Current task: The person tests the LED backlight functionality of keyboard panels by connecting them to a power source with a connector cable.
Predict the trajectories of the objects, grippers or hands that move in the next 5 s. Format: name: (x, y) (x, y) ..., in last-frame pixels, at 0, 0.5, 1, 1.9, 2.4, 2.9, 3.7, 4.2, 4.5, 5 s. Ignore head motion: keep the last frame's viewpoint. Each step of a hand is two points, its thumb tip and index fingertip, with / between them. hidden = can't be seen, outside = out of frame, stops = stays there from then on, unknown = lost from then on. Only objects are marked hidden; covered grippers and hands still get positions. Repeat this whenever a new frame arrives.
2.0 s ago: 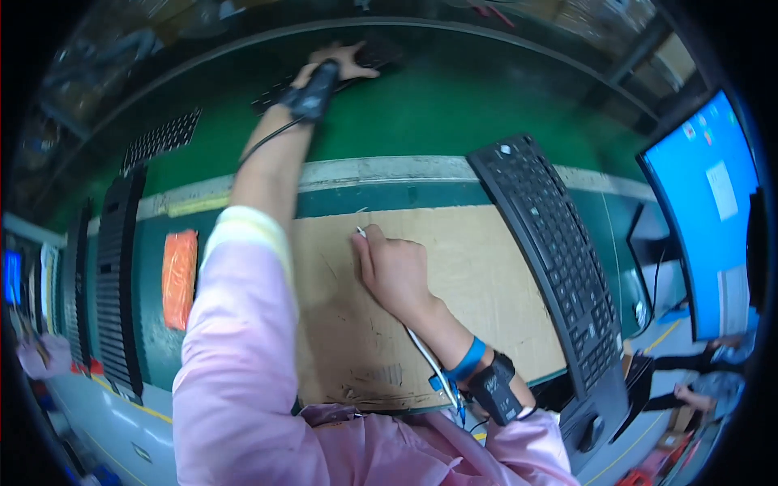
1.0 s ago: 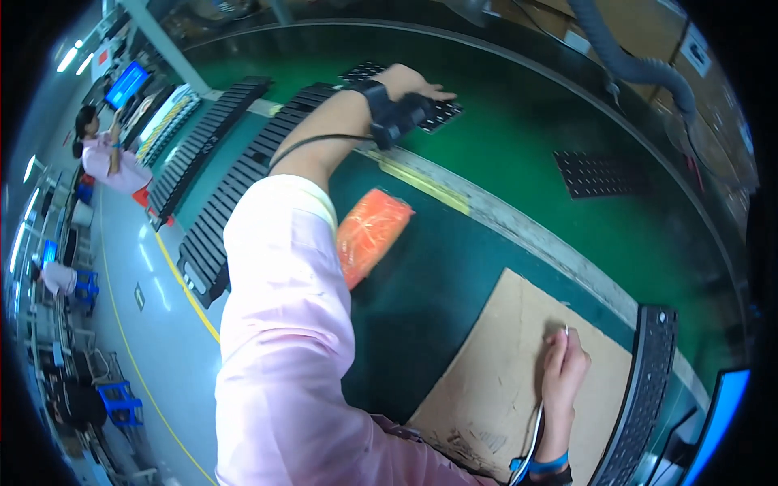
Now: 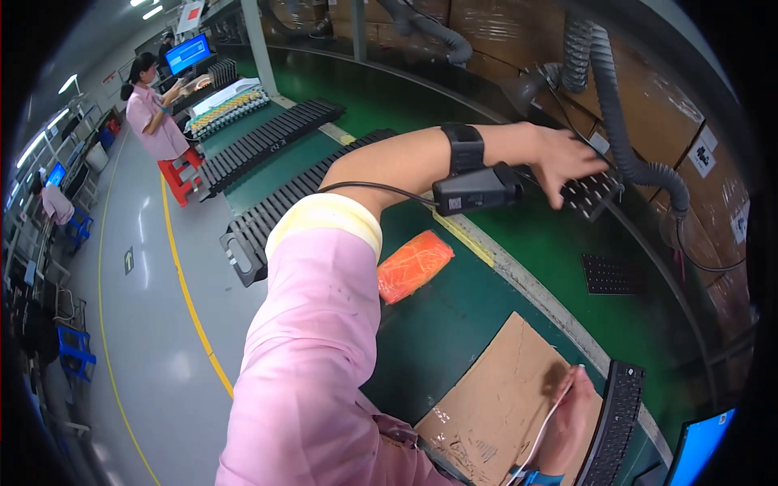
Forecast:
black LED keyboard panel: (562, 176) (562, 391) (561, 421) (547, 365) (549, 370) (550, 370) (553, 380) (550, 380) (548, 382) (541, 388)
white connector cable: (539, 435) (535, 477) (538, 471) (515, 438) (521, 442) (523, 444) (524, 447) (515, 446) (514, 446) (499, 449)
left hand: (552, 202)/(601, 168) (546, 382)/(603, 333) (572, 417)/(588, 364) (500, 325)/(561, 294) (497, 322)/(560, 294) (495, 321)/(560, 295) (494, 330)/(562, 310) (495, 334)/(562, 319) (497, 336)/(564, 323) (495, 359)/(565, 355)
right hand: (583, 370)/(575, 374) (575, 417)/(601, 409) (601, 406)/(610, 408) (562, 366)/(542, 365) (550, 371)/(531, 389) unknown

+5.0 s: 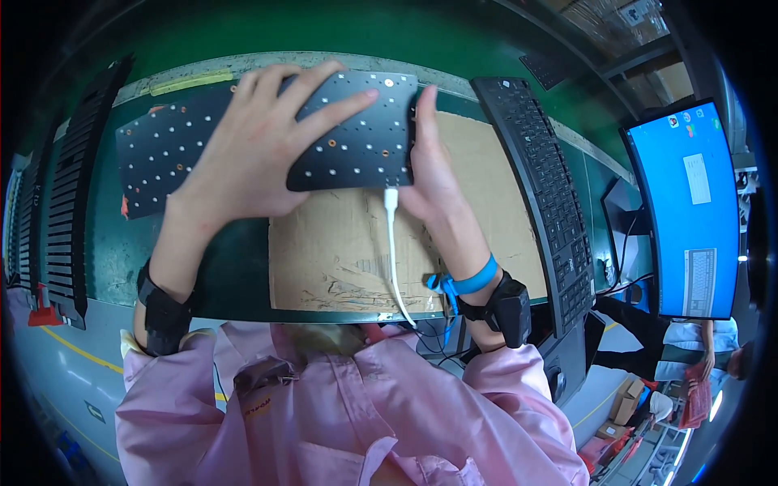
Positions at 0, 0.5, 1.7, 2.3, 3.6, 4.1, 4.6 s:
black LED keyboard panel: (265, 134) (336, 84) (349, 90) stops
white connector cable: (393, 259) (438, 243) (446, 242) stops
left hand: (289, 160)/(364, 85) (179, 24)/(192, 2) (191, 34)/(243, 29) stops
right hand: (436, 87)/(357, 100) (503, 84)/(451, 72) (517, 89)/(474, 71) stops

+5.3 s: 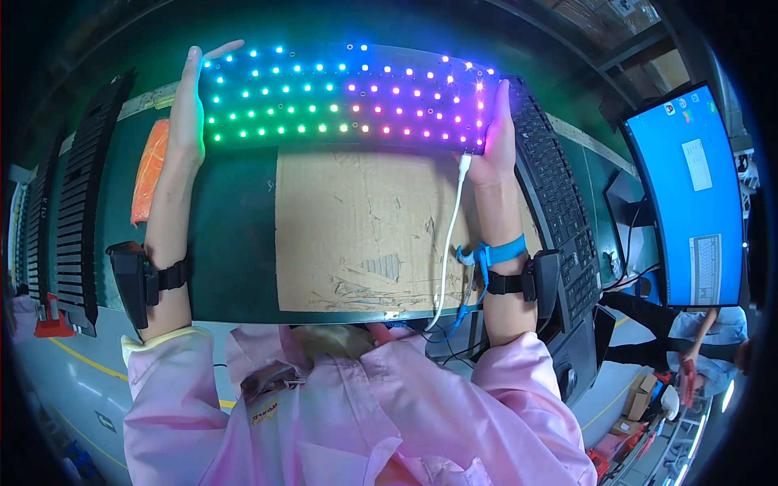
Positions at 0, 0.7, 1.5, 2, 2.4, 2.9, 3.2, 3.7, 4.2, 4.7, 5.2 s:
black LED keyboard panel: (348, 96) (388, 93) (370, 15) (363, 23) (351, 36) (308, 41) (226, 25) (266, 4) (311, 10) outside outside
white connector cable: (449, 241) (370, 230) (362, 183) (347, 189) (386, 221) (452, 228) (445, 232) (421, 275) (412, 233) (402, 251) (416, 237)
left hand: (192, 50)/(238, 43) (353, 136)/(390, 43) (333, 46)/outside (332, 47)/(390, 7) (343, 72)/(383, 29) (348, 76)/(380, 29) (267, 44)/outside (294, 34)/outside (335, 28)/outside (151, 133)/(141, 94) (163, 107)/(153, 85)
right hand: (504, 85)/(464, 76) (470, 74)/(433, 65) (426, 56)/(398, 70) (415, 66)/(393, 84) (422, 99)/(406, 103) (441, 97)/(422, 111) (440, 100)/(418, 117) (382, 173)/(378, 187) (367, 189)/(364, 195) (355, 174)/(363, 175) (375, 141)/(376, 163)

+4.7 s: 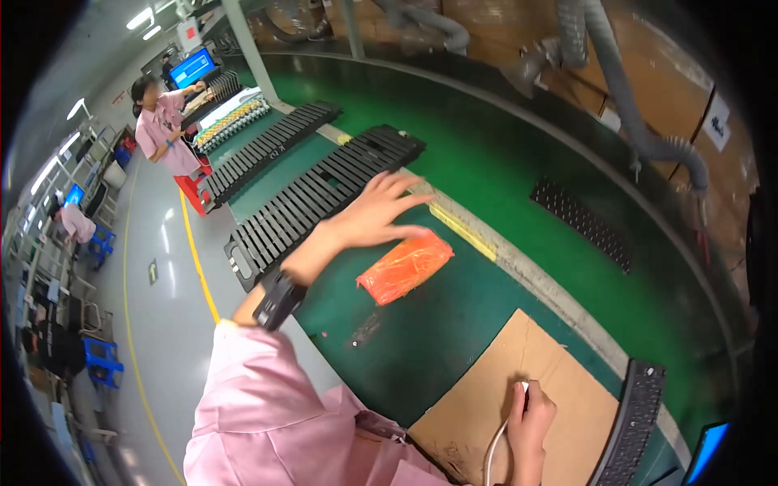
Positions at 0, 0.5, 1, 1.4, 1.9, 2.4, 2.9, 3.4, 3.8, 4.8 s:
white connector cable: (494, 443) (508, 448) (667, 460) (647, 401) (582, 471) (612, 451) outside stops
left hand: (420, 235)/(430, 194) (439, 223)/(442, 196) (460, 255)/(472, 233) (454, 246)/(465, 224) (453, 238)/(466, 218) (485, 292)/(508, 267) (495, 428)/(519, 417) (501, 428)/(521, 415) (372, 285)/(380, 260) outside
right hand: (518, 386)/(521, 389) (546, 377)/(534, 388) unknown

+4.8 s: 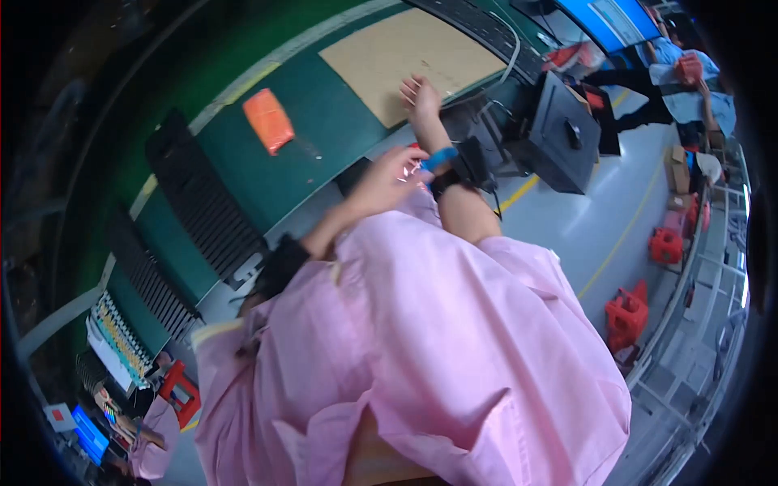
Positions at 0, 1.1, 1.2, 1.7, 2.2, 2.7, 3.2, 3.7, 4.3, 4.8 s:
black slotted rack tray: (204, 200) (204, 200) (204, 200) (204, 200) (189, 207) (143, 255) (150, 285) (152, 277) (195, 308) (97, 356)
black slotted rack tray: (148, 277) (148, 277) (148, 277) (148, 277) (148, 277) (148, 277) (148, 277) (159, 267) (203, 296) (88, 344)
left hand: (424, 180)/(424, 161) (276, 175)/(271, 172) (290, 164)/(284, 159) (235, 270)/(229, 282) (225, 278)/(237, 283) (185, 323)/(198, 315) (173, 330)/(184, 325) (180, 325)/(190, 328) (240, 357)/(241, 354) (204, 433)/(181, 410)
right hand: (425, 77)/(412, 74) (298, 206)/(275, 178) (309, 190)/(290, 161) outside (390, 32)/(403, 20) (379, 15)/outside (241, 169)/(235, 137) (176, 276)/(187, 257) (200, 281)/(205, 278) (134, 374)/(118, 343)

